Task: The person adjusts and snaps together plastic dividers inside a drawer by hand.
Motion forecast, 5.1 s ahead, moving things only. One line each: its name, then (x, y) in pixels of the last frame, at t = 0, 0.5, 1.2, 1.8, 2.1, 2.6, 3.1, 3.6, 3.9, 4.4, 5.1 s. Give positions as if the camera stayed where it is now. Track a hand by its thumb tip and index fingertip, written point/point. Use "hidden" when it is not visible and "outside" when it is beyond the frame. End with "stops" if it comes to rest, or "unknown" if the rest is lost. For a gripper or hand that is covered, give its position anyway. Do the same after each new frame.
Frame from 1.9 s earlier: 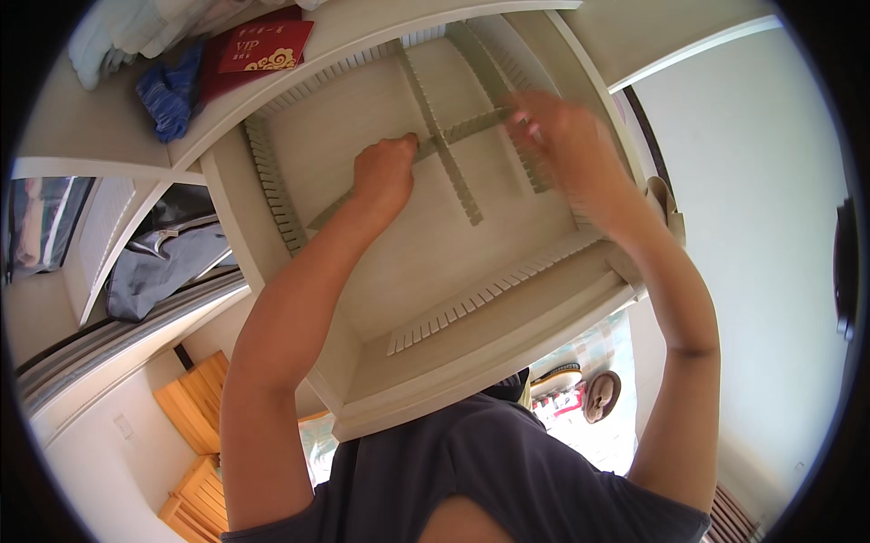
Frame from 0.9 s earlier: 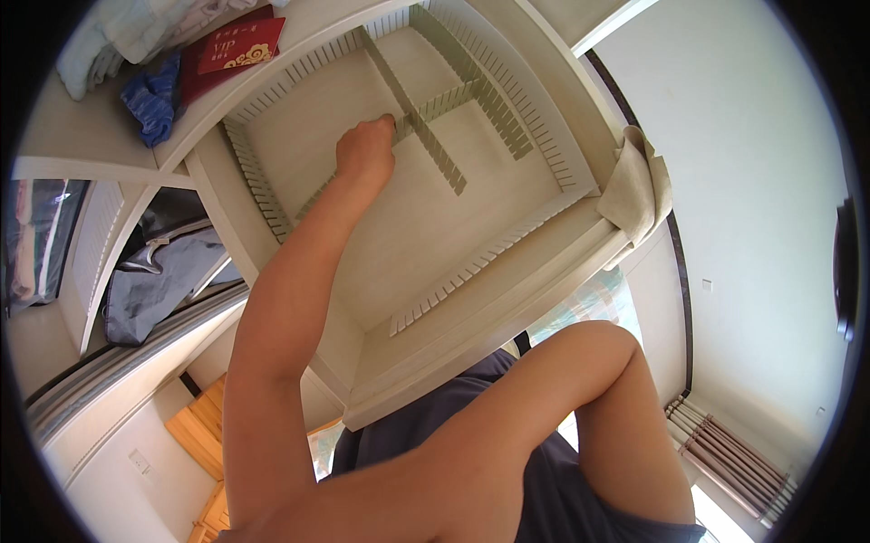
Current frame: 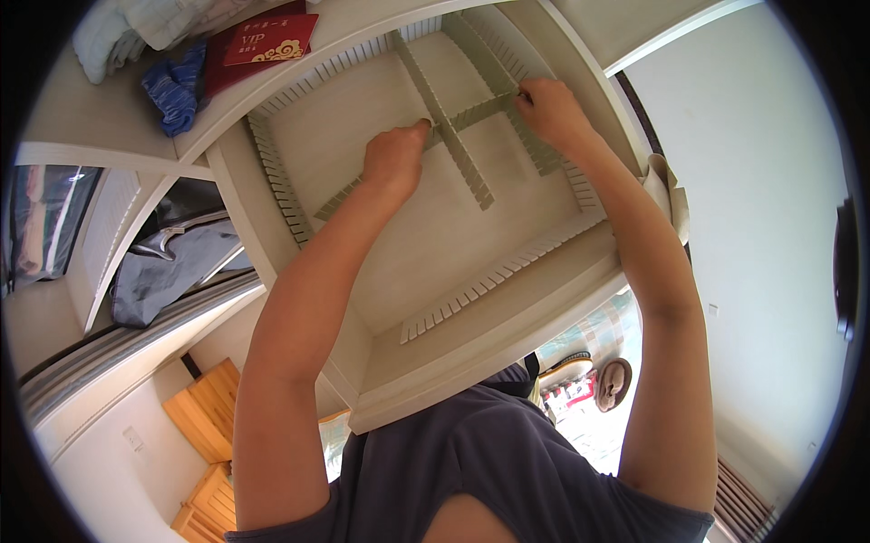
green slotted plastic divider: (416, 141) (417, 141) (415, 143) (414, 144) (418, 148) (422, 149) (420, 159) (427, 158) (423, 160) (429, 159) (434, 161)
green slotted plastic divider: (443, 122) (443, 122) (443, 122) (443, 122) (443, 122) (443, 122) (443, 122) (452, 119) (450, 120) (456, 121) (463, 120)
green slotted plastic divider: (510, 90) (514, 90) (521, 87) (529, 80) stops
left hand: (399, 154)/(419, 132) (405, 150)/(420, 133) (399, 154)/(417, 136) (400, 158)/(416, 137) (418, 171)/(415, 134) (426, 183)/(424, 119) (434, 190)/(417, 115) (441, 185)/(435, 121) (439, 186)/(434, 125) (425, 162)/(441, 129) (415, 161)/(449, 131)
right hand: (523, 100)/(526, 102) (530, 95)/(532, 101) (533, 89)/(537, 94) (536, 79)/(545, 83) (539, 82)/(544, 86) stops

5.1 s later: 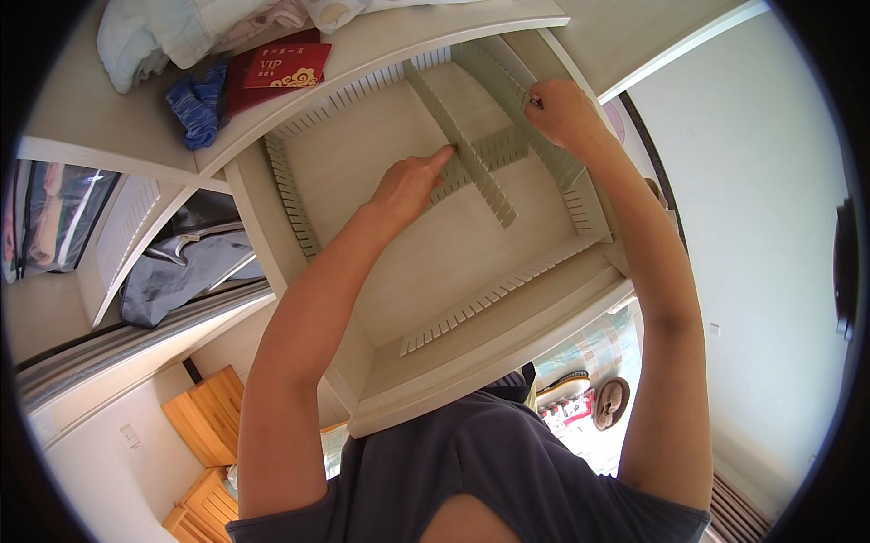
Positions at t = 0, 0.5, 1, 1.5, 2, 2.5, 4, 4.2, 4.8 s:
green slotted plastic divider: (436, 183) (438, 186) (435, 194) (432, 242) (413, 262) (421, 188) (382, 78) (379, 80) (380, 87)
green slotted plastic divider: (526, 110) (523, 113) (498, 109) stops
left hand: (418, 183)/(450, 155) (429, 182)/(450, 155) (432, 187)/(452, 159) (443, 235)/(448, 206) (425, 246)/(434, 218) (438, 160)/(438, 150) (486, 196)/(470, 187) (482, 194)/(462, 188) (422, 128)/(439, 103)
right hand: (539, 109)/(542, 111) (528, 111)/(539, 114) (476, 144)/(488, 151) (480, 139)/(486, 142) (488, 137)/(498, 143) (521, 157)/(498, 135) (490, 46)/(466, 33) (485, 48)/(462, 34) (481, 50)/(458, 39)

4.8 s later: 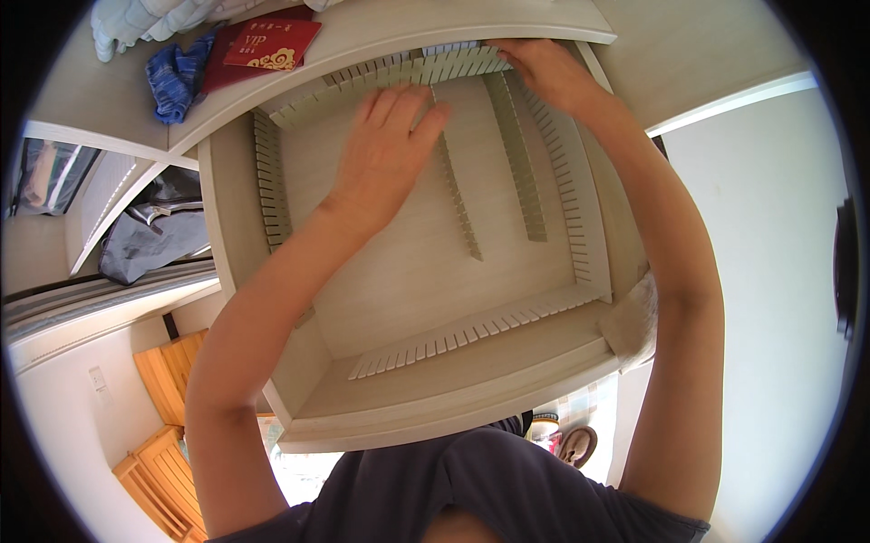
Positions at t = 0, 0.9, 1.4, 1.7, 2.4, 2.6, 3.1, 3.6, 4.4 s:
green slotted plastic divider: (389, 79) (405, 76) (412, 73) (417, 72) (412, 71) stops
left hand: (420, 134)/(444, 108) (354, 97)/(383, 64) (353, 94)/(387, 58) stops
right hand: (511, 56)/(487, 39) (525, 146)/(522, 119) (528, 146)/(523, 120) (563, 103)/(552, 60) (527, 107)/(525, 90) (513, 111)/(512, 91) (517, 109)/(509, 84) (517, 110)/(509, 84) (464, 114)/(462, 103)

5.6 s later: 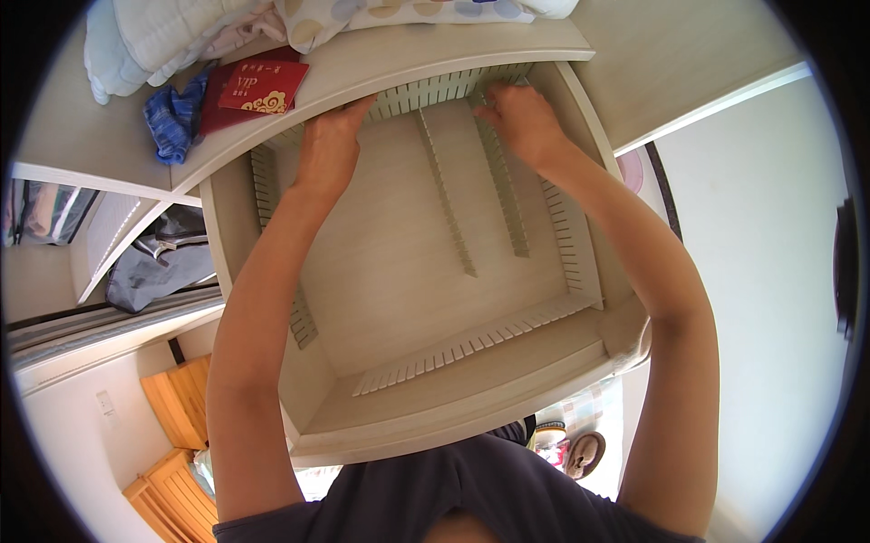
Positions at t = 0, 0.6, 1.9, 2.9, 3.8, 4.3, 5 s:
green slotted plastic divider: (396, 100) (396, 102) (399, 108) (409, 106) (401, 105) (389, 110) (388, 123)
left hand: (337, 126)/(370, 88) (340, 129)/(377, 90) (353, 132)/(394, 90) (368, 124)/(410, 87) (382, 137)/(424, 92) (379, 230)/(418, 196) (360, 436)/(365, 402)
right hand: (488, 110)/(498, 102) (496, 126)/(509, 65) (516, 91)/(501, 68) (508, 83)/(497, 72) (502, 80)/(491, 63) (522, 92)/(496, 68) (510, 335)/(507, 313)

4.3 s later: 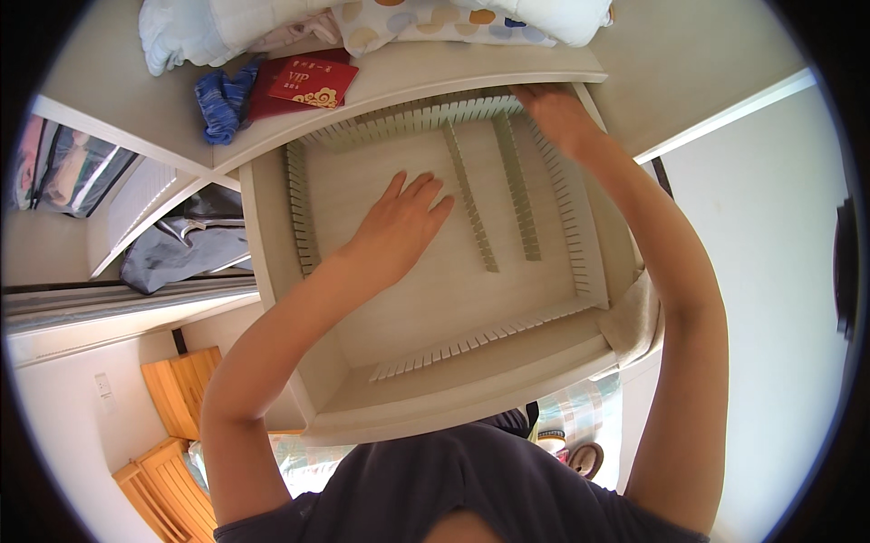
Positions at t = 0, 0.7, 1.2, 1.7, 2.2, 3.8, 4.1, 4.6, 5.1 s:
left hand: (408, 226)/(447, 198) (376, 419)/(386, 383) (383, 424)/(387, 403) (388, 419)/(392, 400) (392, 421)/(394, 406) (395, 429)/(395, 409) (395, 429)/(395, 409) (394, 427)/(395, 408) (387, 432)/(395, 401)
right hand: (544, 110)/(522, 87) (525, 326)/(524, 306) (470, 381)/(470, 361) (473, 378)/(472, 365) (477, 386)/(475, 369) unknown

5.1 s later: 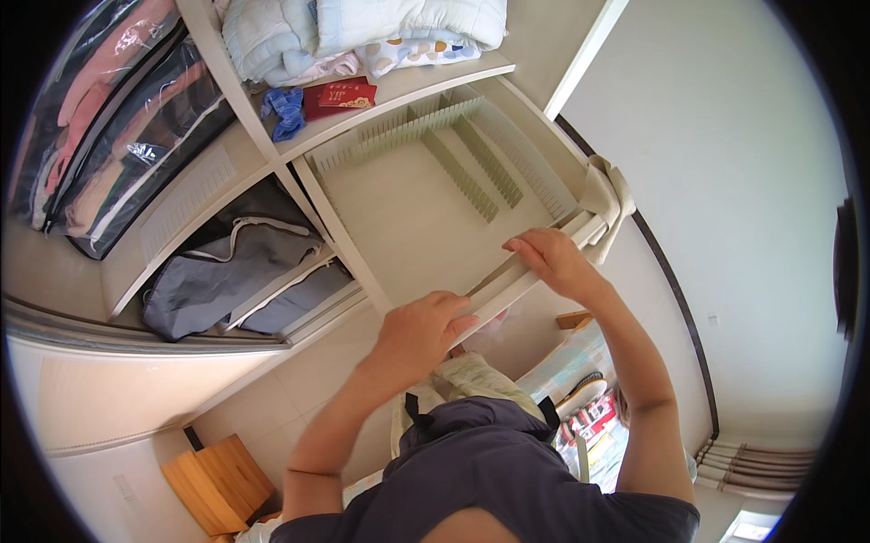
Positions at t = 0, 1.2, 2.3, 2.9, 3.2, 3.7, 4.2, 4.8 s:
green slotted plastic divider: (415, 129) (416, 135) (411, 136) (410, 135) (409, 132) (412, 135) (436, 151) (463, 217)
left hand: (471, 324)/(465, 297) (499, 176)/(495, 148) (497, 176)/(489, 145) (494, 175)/(480, 136) (495, 176)/(481, 138) (489, 177)/(475, 139) (475, 181)/(478, 152) (428, 235)/(428, 228)
right hand: (519, 246)/(517, 248) (449, 121)/(441, 119) (451, 125)/(441, 119) (441, 115)/(438, 122) (444, 118)/(441, 118) (447, 122)/(445, 120) (474, 139)/(469, 136) (515, 202)/(511, 199)

